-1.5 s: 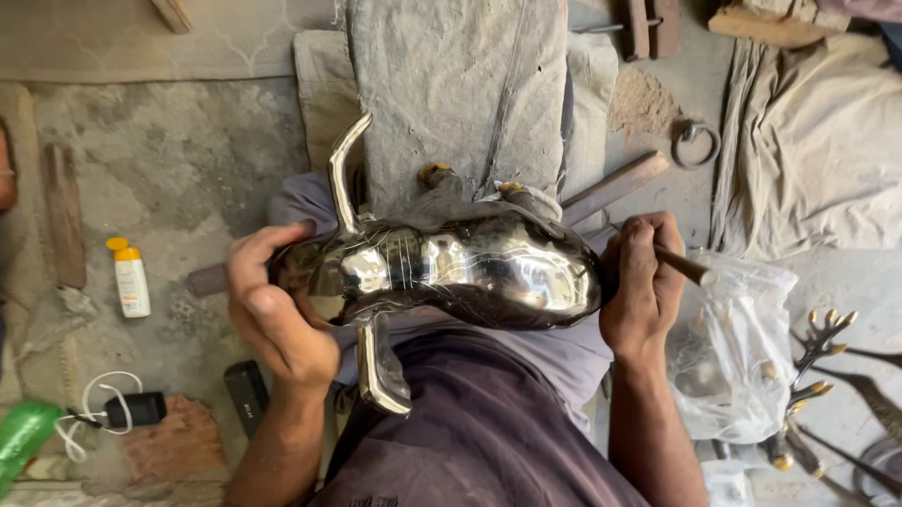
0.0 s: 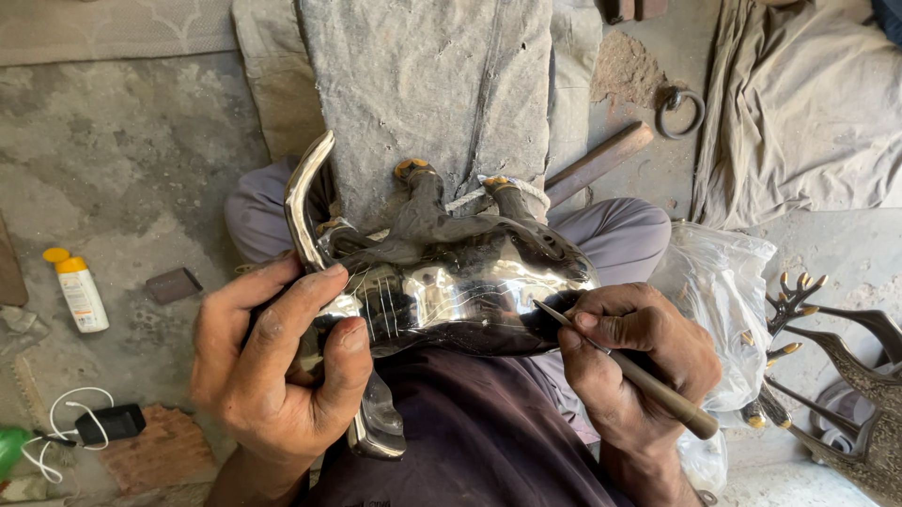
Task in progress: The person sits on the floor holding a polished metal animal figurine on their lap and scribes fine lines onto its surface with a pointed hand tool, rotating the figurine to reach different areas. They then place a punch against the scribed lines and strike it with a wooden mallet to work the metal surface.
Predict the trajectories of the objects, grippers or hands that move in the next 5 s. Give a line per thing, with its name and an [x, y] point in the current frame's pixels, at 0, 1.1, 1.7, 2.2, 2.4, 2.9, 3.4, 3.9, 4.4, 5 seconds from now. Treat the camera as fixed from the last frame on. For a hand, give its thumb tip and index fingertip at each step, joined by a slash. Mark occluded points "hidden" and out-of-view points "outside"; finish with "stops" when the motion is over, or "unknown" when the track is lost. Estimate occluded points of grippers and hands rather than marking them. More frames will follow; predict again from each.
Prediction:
polished metal animal figurine: [437, 293] [391, 311] [378, 350] [396, 339] [407, 320] [430, 306] [431, 301] [422, 301] [438, 302] [438, 299]
pointed scribing tool with wooden handle: [627, 369] [590, 409] [615, 418] [624, 388] [624, 367] [638, 366] [627, 371] [621, 381] [645, 366] [647, 375]
left hand: [359, 315]/[328, 277] [339, 315]/[309, 278] [327, 350]/[300, 315] [328, 343]/[304, 306] [334, 333]/[307, 291] [348, 328]/[323, 282] [349, 320]/[324, 276] [346, 323]/[323, 278] [350, 321]/[327, 278] [353, 318]/[332, 276]
right hand: [568, 324]/[595, 331] [521, 372]/[531, 384] [541, 401]/[556, 398] [570, 346]/[588, 362] [572, 329]/[587, 333] [586, 323]/[596, 328] [562, 330]/[589, 337] [552, 339]/[580, 348] [595, 323]/[610, 331] [584, 329]/[608, 339]

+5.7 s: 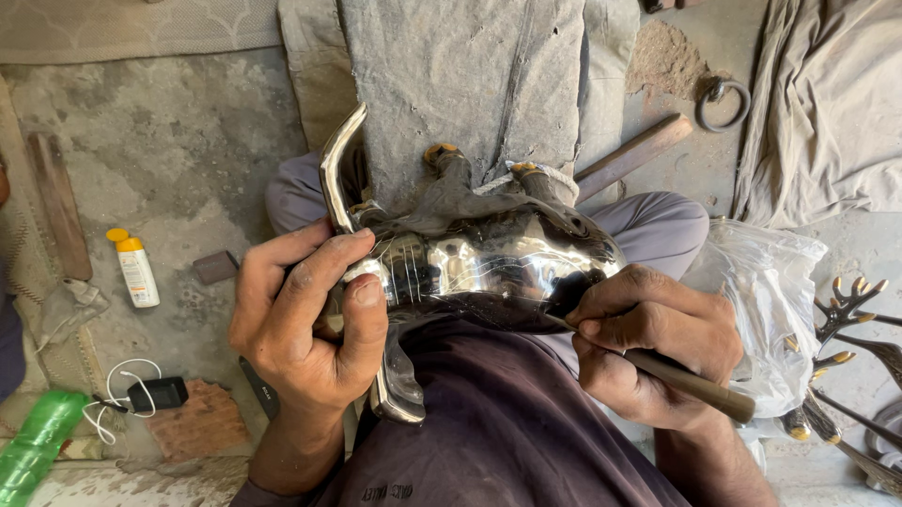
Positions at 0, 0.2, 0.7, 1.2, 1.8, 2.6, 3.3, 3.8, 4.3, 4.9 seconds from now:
polished metal animal figurine: [455, 266] [450, 268] [441, 272] [433, 282] [431, 299] [505, 246] [510, 236] [502, 226] [488, 226] [482, 228]
pointed scribing tool with wooden handle: [651, 363] [646, 369] [639, 382] [670, 358] [672, 292] [662, 411] [655, 333] [654, 330] [642, 348] [637, 365]
left hand: [374, 274]/[357, 234] [370, 276]/[356, 237] [367, 281]/[352, 242] [361, 297]/[338, 254] [398, 406]/[248, 353] [375, 241]/[439, 154] [496, 214]/[504, 121] [476, 192]/[490, 118] [464, 187]/[475, 108] [465, 195]/[472, 118]
right hand: [584, 319]/[601, 328] [580, 327]/[593, 337] [568, 347]/[584, 363] [609, 344]/[611, 352] [635, 267]/[645, 268] [640, 370]/[654, 363] [608, 317]/[626, 311] [603, 309]/[617, 306] [593, 322]/[610, 326] [575, 340]/[601, 346]

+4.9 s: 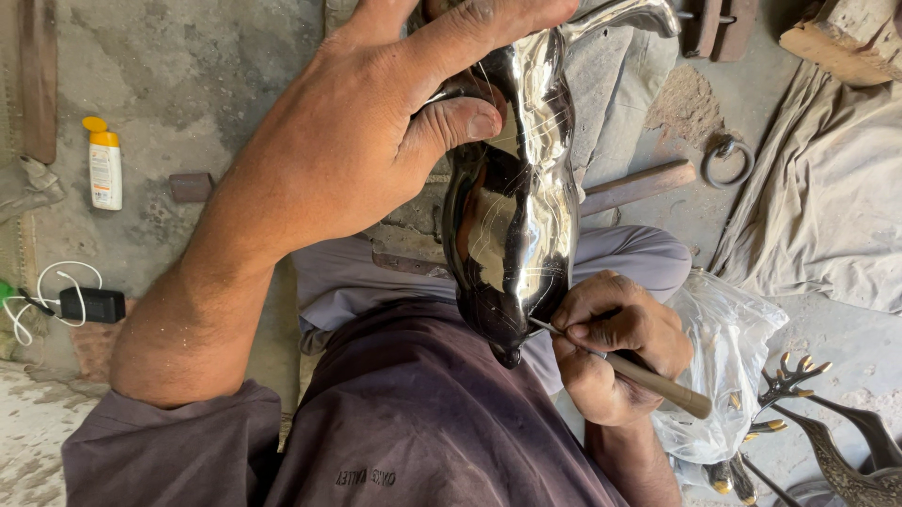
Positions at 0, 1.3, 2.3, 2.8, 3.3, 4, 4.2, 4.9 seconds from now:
polished metal animal figurine: [512, 166] [456, 182] [474, 177] [476, 166] [487, 160] [485, 162] [478, 168] [470, 170]
pointed scribing tool with wooden handle: [623, 365] [582, 323] [618, 341] [623, 327] [623, 338] [623, 341] [632, 319] [598, 305]
left hand: [501, 132]/[541, 29] [492, 119]/[509, 17] [482, 125]/[507, 34] [479, 126]/[502, 19] [476, 119]/[495, 24] [479, 124]/[500, 24] [477, 125]/[496, 30] [483, 117]/[500, 18]
right hand: [564, 329]/[591, 338] [510, 294]/[529, 304] [557, 318]/[568, 331] [588, 305]/[605, 308] [581, 306]/[596, 313] [567, 317]/[583, 323] [568, 307]/[583, 302] [532, 291]/[546, 291]

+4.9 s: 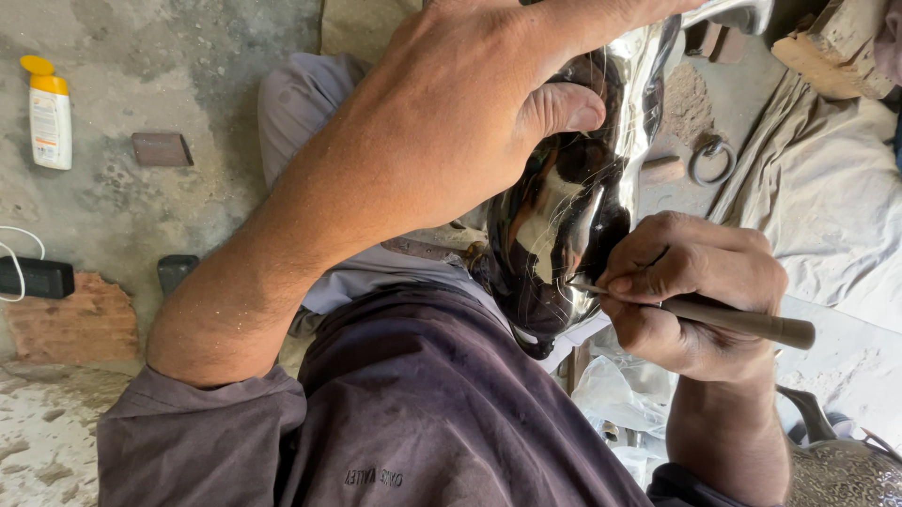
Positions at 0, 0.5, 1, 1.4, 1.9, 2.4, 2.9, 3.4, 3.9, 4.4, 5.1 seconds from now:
polished metal animal figurine: [581, 166] [587, 169] [595, 172] [609, 183] [619, 177] [653, 140] [644, 128] [641, 120] [633, 120] [625, 115] [579, 130]
pointed scribing tool with wooden handle: [693, 310] [713, 314] [734, 311] [709, 355] [734, 291] [727, 268] [732, 247] [733, 259] [728, 279] [724, 289] [701, 205]
left hand: [596, 110]/[667, 7] [598, 123]/[664, 18] [592, 132]/[678, 9] [605, 125]/[692, 17] [604, 127]/outside [615, 114]/outside [618, 111]/outside [619, 106]/outside [619, 96]/outside [605, 96]/outside [598, 95]/outside
right hand: [615, 292]/[634, 293] [636, 305]/[647, 309] [694, 287]/[702, 296] [683, 330]/[696, 331] [694, 268]/[700, 270] [675, 233]/[686, 236] [677, 223]/[683, 222] [675, 231]/[691, 232] [670, 250]/[683, 254] [653, 261]/[667, 269] [608, 216]/[637, 215]

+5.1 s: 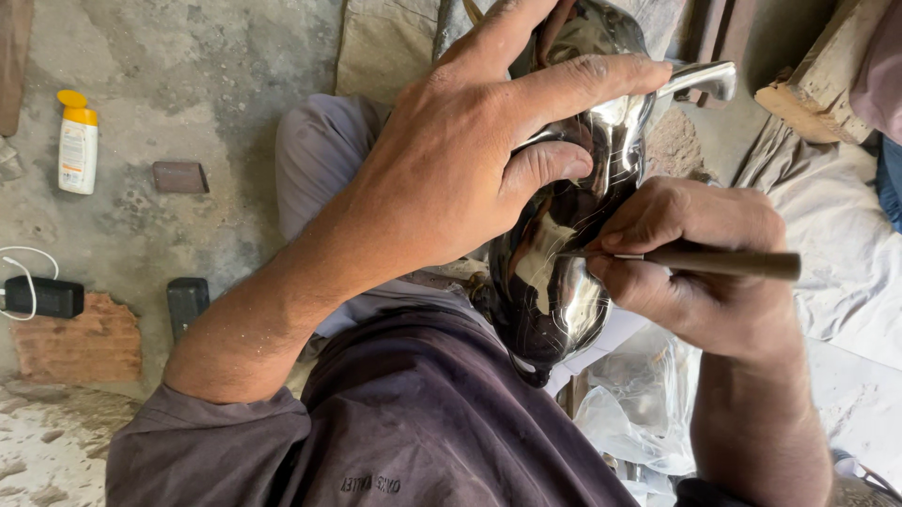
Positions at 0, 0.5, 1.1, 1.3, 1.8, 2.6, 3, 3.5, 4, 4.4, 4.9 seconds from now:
polished metal animal figurine: [574, 194] [578, 200] [589, 195] [594, 197] [612, 203] [600, 199] [578, 203] [572, 200] [589, 198] [593, 199] [604, 210]
pointed scribing tool with wooden handle: [681, 261] [686, 272] [703, 304] [700, 318] [693, 311] [694, 329] [681, 283] [697, 275] [703, 291] [708, 305] [708, 312]
left hand: [590, 163]/[645, 84] [585, 176]/[643, 88] [596, 170]/[647, 89] [597, 171]/[651, 96] [605, 167]/[666, 92] [599, 170]/[653, 97] [595, 169]/[645, 93] [587, 173]/[641, 92] [599, 170]/[649, 92] [600, 170]/[650, 91] [597, 175]/[662, 90]
right hand: [600, 266]/[626, 267] [604, 271]/[642, 273] [629, 297]/[662, 304] [637, 305]/[667, 308] [654, 283]/[676, 286] [639, 304]/[650, 311] [618, 268]/[629, 268] [624, 260]/[637, 265] [630, 279]/[659, 283] [635, 293]/[663, 299] [668, 305]/[681, 303]

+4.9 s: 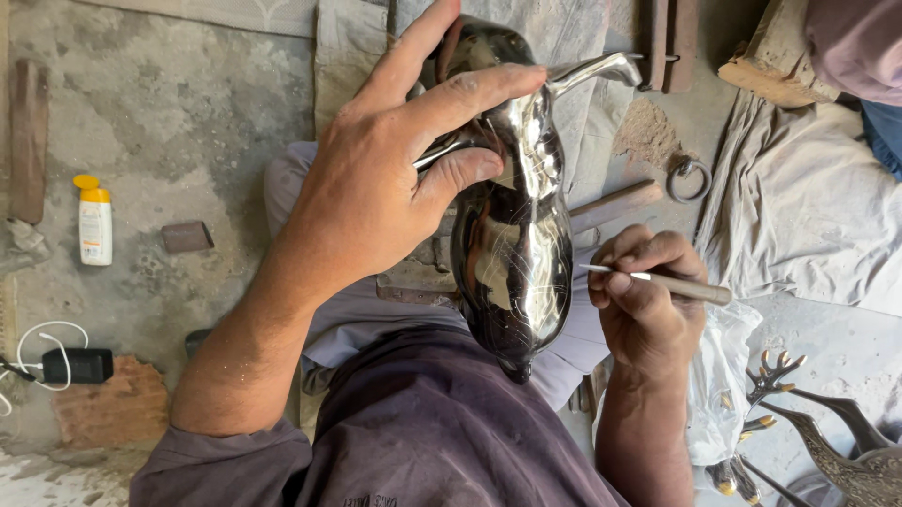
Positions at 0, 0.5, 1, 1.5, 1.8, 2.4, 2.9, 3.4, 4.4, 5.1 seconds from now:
polished metal animal figurine: [510, 197] [523, 202] [527, 216] [543, 235] stops
pointed scribing tool with wooden handle: [655, 280] [659, 301] [664, 348] [644, 320] [645, 314] [648, 302] [644, 321] [630, 348] [636, 329] [641, 336]
left hand: [502, 168]/[527, 85] [508, 172]/[527, 96] [513, 184]/[530, 110] [498, 200]/[492, 142] [496, 201]/[493, 144] [487, 207]/[486, 154] [479, 207]/[482, 149] [477, 207]/[480, 152] [494, 201]/[498, 143] [485, 201]/[485, 146]
right hand: [618, 280]/[629, 276] [622, 295]/[636, 284] [633, 338]/[645, 331] [601, 314]/[615, 313] [601, 308]/[619, 304] [603, 298]/[622, 299] [604, 323]/[619, 317] [594, 345]/[608, 343] [598, 328]/[614, 322] [598, 331]/[615, 327]

